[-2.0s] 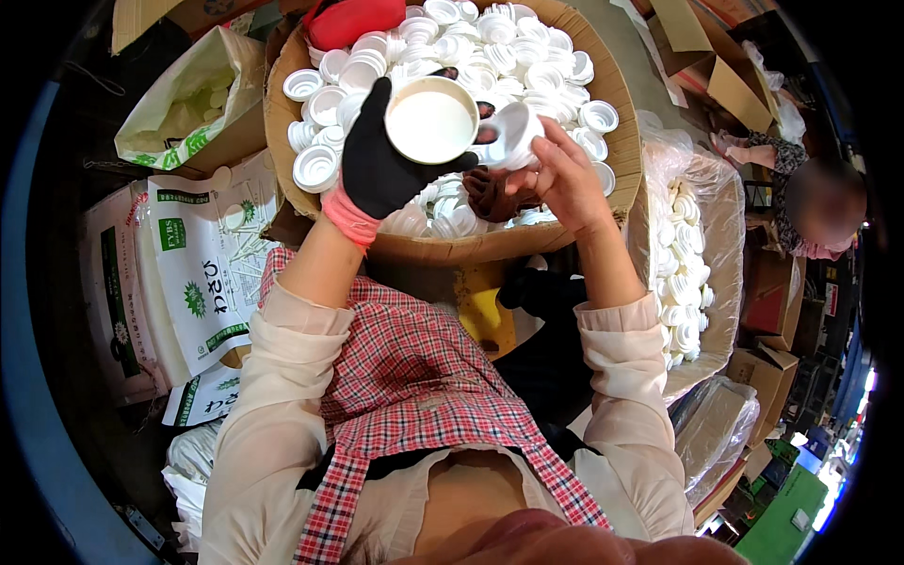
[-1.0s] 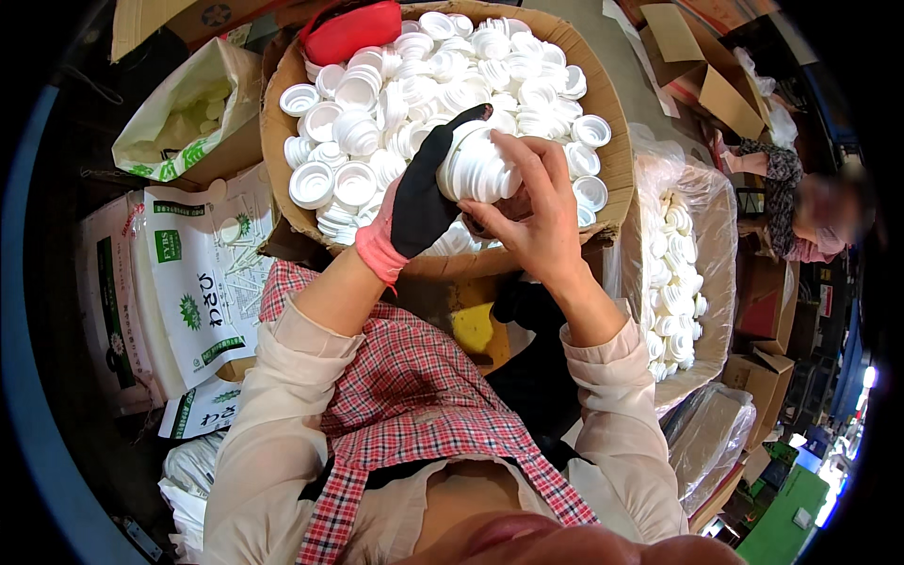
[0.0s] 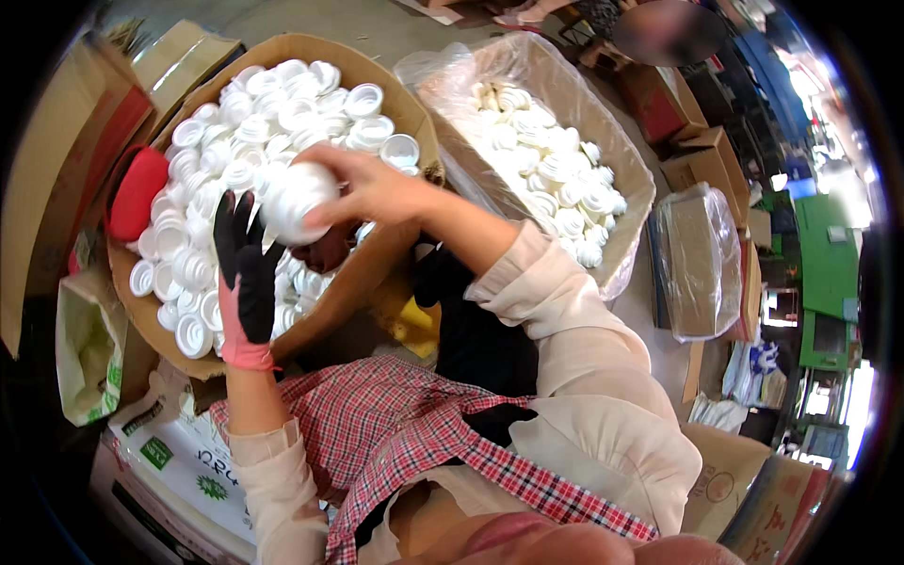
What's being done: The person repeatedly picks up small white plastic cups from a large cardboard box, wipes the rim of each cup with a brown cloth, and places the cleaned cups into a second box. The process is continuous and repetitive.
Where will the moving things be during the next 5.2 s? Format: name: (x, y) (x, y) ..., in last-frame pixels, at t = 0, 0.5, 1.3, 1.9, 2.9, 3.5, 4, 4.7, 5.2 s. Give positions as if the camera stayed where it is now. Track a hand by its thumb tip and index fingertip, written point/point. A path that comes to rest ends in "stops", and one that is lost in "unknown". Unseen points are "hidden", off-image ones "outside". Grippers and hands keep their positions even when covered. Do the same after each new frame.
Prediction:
brown cloth: (325, 246) (325, 246) (325, 246) (325, 246) (325, 246) (325, 246) (327, 239) (326, 206) (295, 217)
cream round lid: hidden hidden (152, 379) (152, 379) (152, 379) (150, 343) (154, 280) (171, 284) (171, 284)
cream round lid: hidden hidden (180, 403) (180, 403) (194, 390) (181, 364) (159, 308) (290, 219) (286, 242)
left hand: (239, 241)/(233, 197) (246, 233)/(254, 212) (190, 400)/(185, 400) (209, 339)/(197, 350) (208, 385)/(189, 383) (156, 368)/(149, 374) (157, 305)/(144, 265) (305, 222)/(279, 183) (318, 232)/(297, 202)
right hand: (310, 223)/(296, 167) (537, 171)/(557, 152) (315, 328)/(307, 318) (331, 336)/(308, 322) (342, 329)/(323, 319) (340, 346)/(322, 333) (343, 256)/(324, 236) (299, 183)/(296, 169) (287, 213)/(274, 185)

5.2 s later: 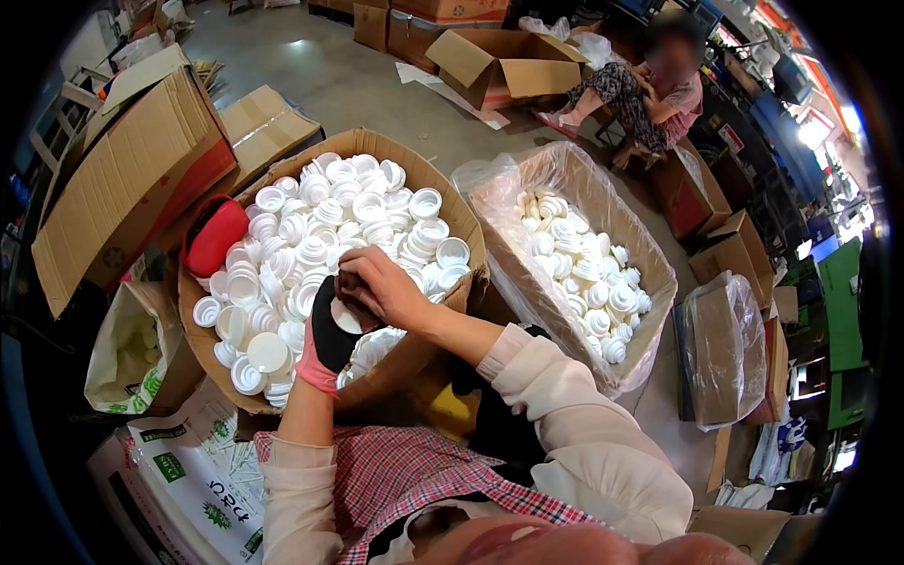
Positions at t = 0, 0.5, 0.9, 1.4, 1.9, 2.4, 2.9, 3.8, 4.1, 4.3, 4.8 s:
brown cloth: (359, 294) (371, 304) (420, 294) (402, 296) (352, 328) (395, 289) (385, 308) (394, 305) (396, 307) (367, 305) (332, 349)
cream round lid: (234, 325) (234, 325) (234, 325) (234, 325) (234, 325) (234, 325) (234, 325) (234, 325) (239, 313) (242, 305) (329, 311)
cream round lid: hidden hidden hidden (335, 337) (318, 303) (356, 318) stops
cream round lid: (268, 352) (268, 352) (268, 352) (268, 352) (268, 352) (268, 352) (241, 341) (351, 352) (351, 352) (351, 352) hidden
left hand: (375, 310)/(360, 282) (369, 298)/(360, 269) (341, 260)/(330, 242) (326, 336)/(313, 320) (297, 292)/(330, 278) (314, 317)/(289, 300) (275, 328)/(244, 318) (283, 317)/(264, 314) (241, 322)/(224, 319) (240, 305)/(233, 304) (299, 297)/(333, 286)
right hand: (351, 290)/(344, 265) (352, 302)/(353, 285) (424, 290)/(406, 283) (406, 296)/(390, 272) (357, 334)/(338, 315) (386, 281)/(377, 263) (382, 304)/(367, 283) (384, 288)/(379, 270) (382, 297)/(376, 279) (365, 307)/(353, 287) (330, 341)/(311, 328)

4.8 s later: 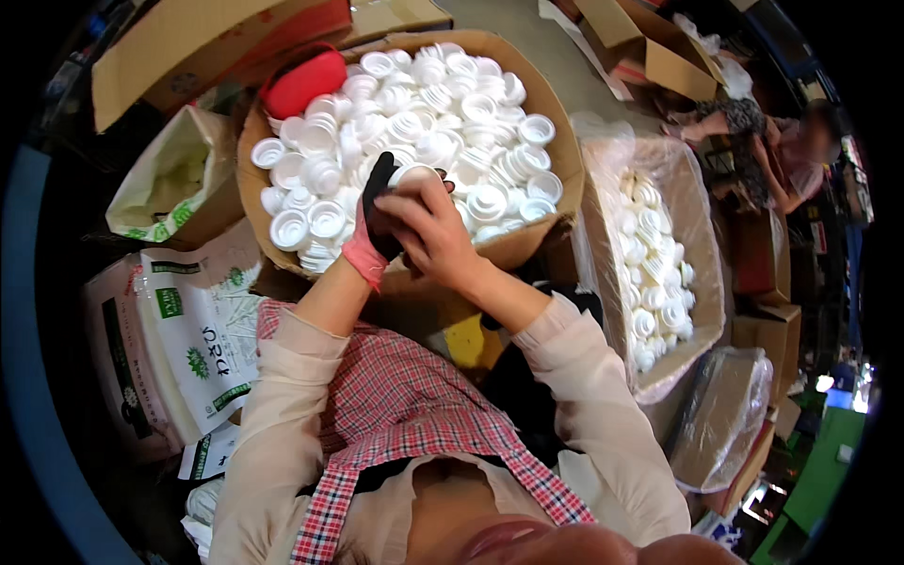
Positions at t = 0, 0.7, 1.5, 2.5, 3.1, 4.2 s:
brown cloth: (403, 229) (431, 232) stops
cream round lid: (415, 188) (342, 160) (377, 154) (370, 167) (387, 176) (405, 184)
white ribbed plastic cup: hidden hidden (476, 156) (487, 149) (508, 154) (434, 189)
left hand: (386, 164)/(426, 167) (301, 134)/(380, 117) (342, 130)/(411, 116) (338, 139)/(391, 119) (362, 140)/(410, 136) (412, 171)/(436, 152)
right hand: (402, 220)/(390, 198) (553, 181)/(559, 179) (510, 174)/(487, 122) (517, 145)/(497, 120) (516, 182)/(515, 126) (442, 223)/(426, 166)

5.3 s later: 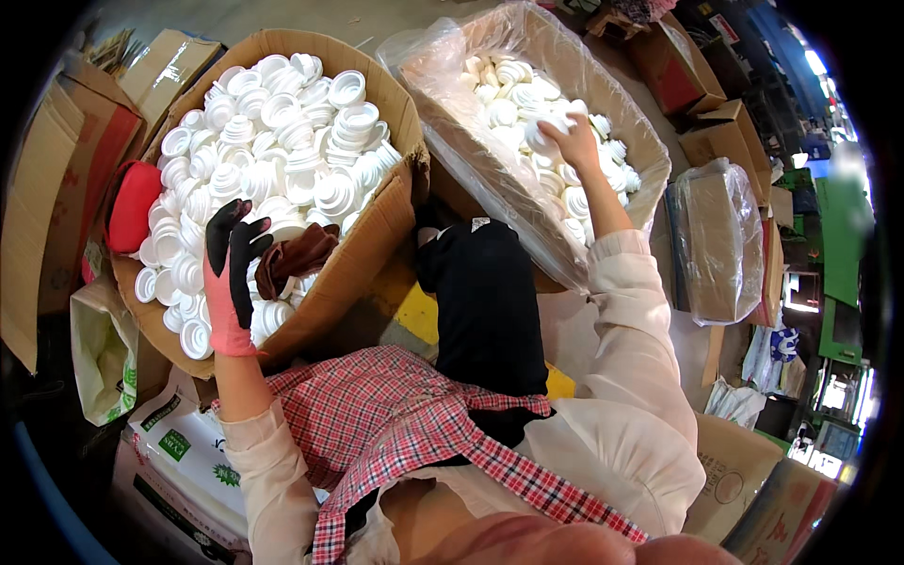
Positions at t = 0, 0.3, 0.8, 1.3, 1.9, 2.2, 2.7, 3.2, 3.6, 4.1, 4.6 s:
cream round lid: hidden hidden (284, 209) (211, 270) (197, 271) (213, 275) (215, 254) (196, 272) (224, 269) (228, 264) (214, 268)
white ribbed plastic cup: hidden hidden hidden (326, 173) (272, 214) (275, 255) (266, 291) (235, 221) (215, 281) (229, 265) (221, 262)
left hand: (240, 229)/(243, 204) (198, 248)/(198, 230) (209, 252)/(208, 244) (157, 273)/(192, 226) (146, 269)/(190, 212) (165, 257)/(214, 222) (163, 263)/(202, 204) (147, 280)/(183, 222) (175, 272)/(213, 220) (182, 260)/(222, 213) (225, 274)/(213, 219)
right hand: (533, 126)/(560, 119) (535, 146)/(559, 137) (301, 215)/(295, 199) (328, 195)/(310, 168) (298, 225)/(254, 200) (313, 258)/(270, 265) (301, 292)/(248, 279) (257, 223)/(239, 180) (253, 296)/(197, 276) (267, 278)/(210, 271) (262, 283)/(200, 252)

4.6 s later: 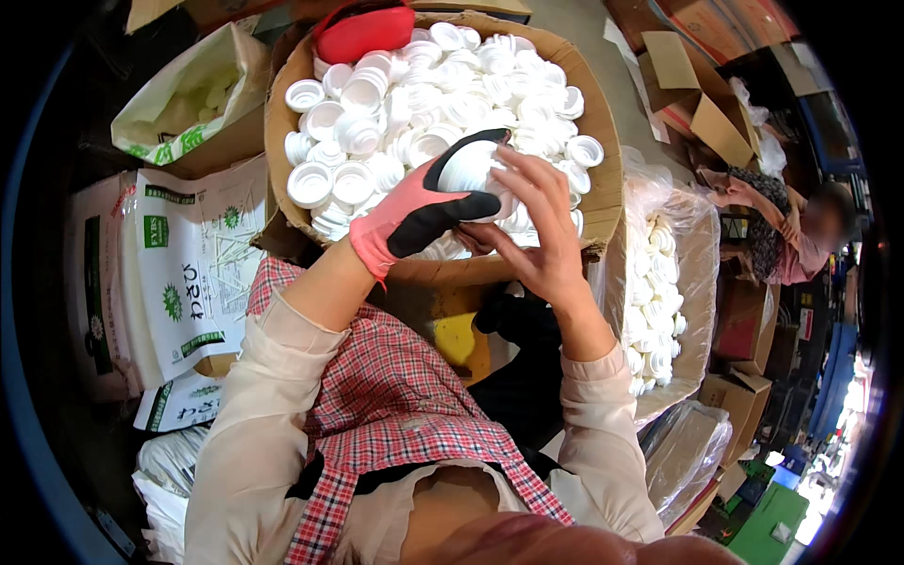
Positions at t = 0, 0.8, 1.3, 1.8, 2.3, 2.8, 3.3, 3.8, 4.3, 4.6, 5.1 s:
cream round lid: (472, 175) (649, 271) hidden hidden hidden hidden hidden hidden hidden hidden hidden
white ribbed plastic cup: (483, 179) (650, 272) hidden hidden hidden hidden hidden hidden hidden hidden hidden
cream round lid: hidden hidden hidden (471, 179) (416, 142) (411, 137) (437, 161) (457, 164) (469, 165) (474, 173) (474, 175)
white ribbed plastic cup: hidden hidden hidden hidden hidden hidden (516, 165) (553, 180) (517, 190) (487, 181) (485, 180)
left hand: (485, 193)/(496, 142) (493, 178)/(506, 157) (432, 139)/(449, 128) (427, 135)/(432, 130) (375, 101)/(436, 106) (362, 89)/(445, 100) (391, 103)/(478, 118) (411, 104)/(498, 123) (470, 178)/(470, 134) (444, 138)/(493, 126) (490, 194)/(494, 130)
right hand: (486, 227)/(503, 161) (642, 280)/(656, 268) (639, 314)/(662, 307) (479, 188)/(485, 180) (500, 156)/(513, 134) (477, 207)/(459, 189) (527, 194)/(539, 137) (599, 178)/(575, 141) (498, 223)/(540, 163) (471, 222)/(511, 159) (476, 222)/(510, 159)

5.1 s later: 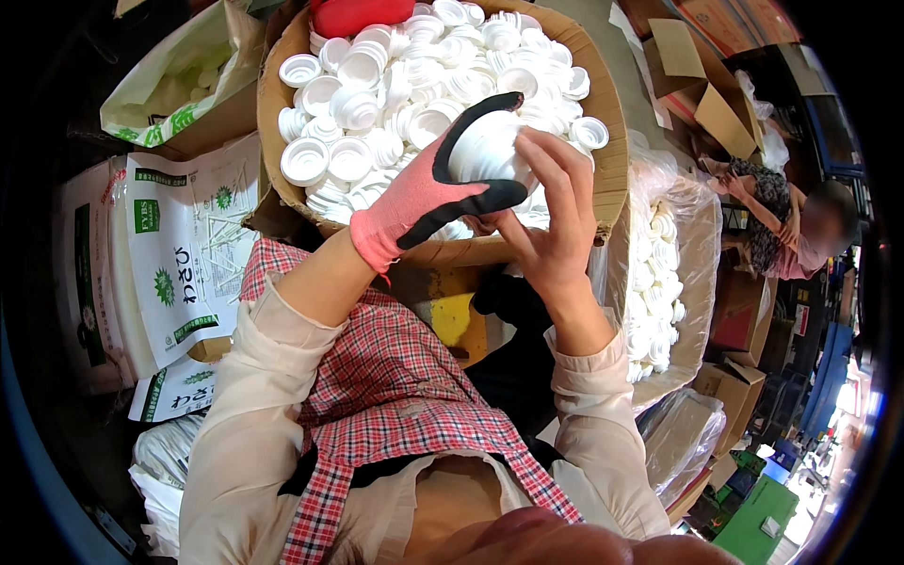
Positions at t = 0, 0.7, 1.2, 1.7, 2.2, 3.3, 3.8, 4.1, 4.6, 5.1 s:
cream round lid: (486, 153) (562, 199) hidden hidden hidden hidden hidden hidden hidden hidden
white ribbed plastic cup: (497, 158) (566, 205) hidden hidden hidden hidden hidden hidden hidden hidden
cream round lid: hidden hidden hidden hidden (410, 125) (434, 129) (461, 121) (474, 148) (471, 146) (477, 150)
white ribbed plastic cup: hidden hidden hidden hidden hidden (510, 138) (572, 134) (544, 148) (526, 159) (494, 159)
left hand: (503, 174)/(507, 107) (521, 178)/(529, 135) (460, 153)/(473, 130) (427, 97)/(446, 84) (345, 90)/(392, 93) (369, 69)/(469, 82) (418, 82)/(479, 72) (439, 95)/(499, 96) (495, 179)/(492, 101) (499, 177)/(504, 111)
right hand: (485, 202)/(526, 138) (571, 233)/(588, 185) (640, 358)/(645, 369) (488, 221)/(472, 205) (438, 159)/(439, 150) (548, 130)/(534, 110) (581, 157)/(586, 111) (543, 176)/(543, 116) (499, 191)/(555, 125) (483, 197)/(506, 132)

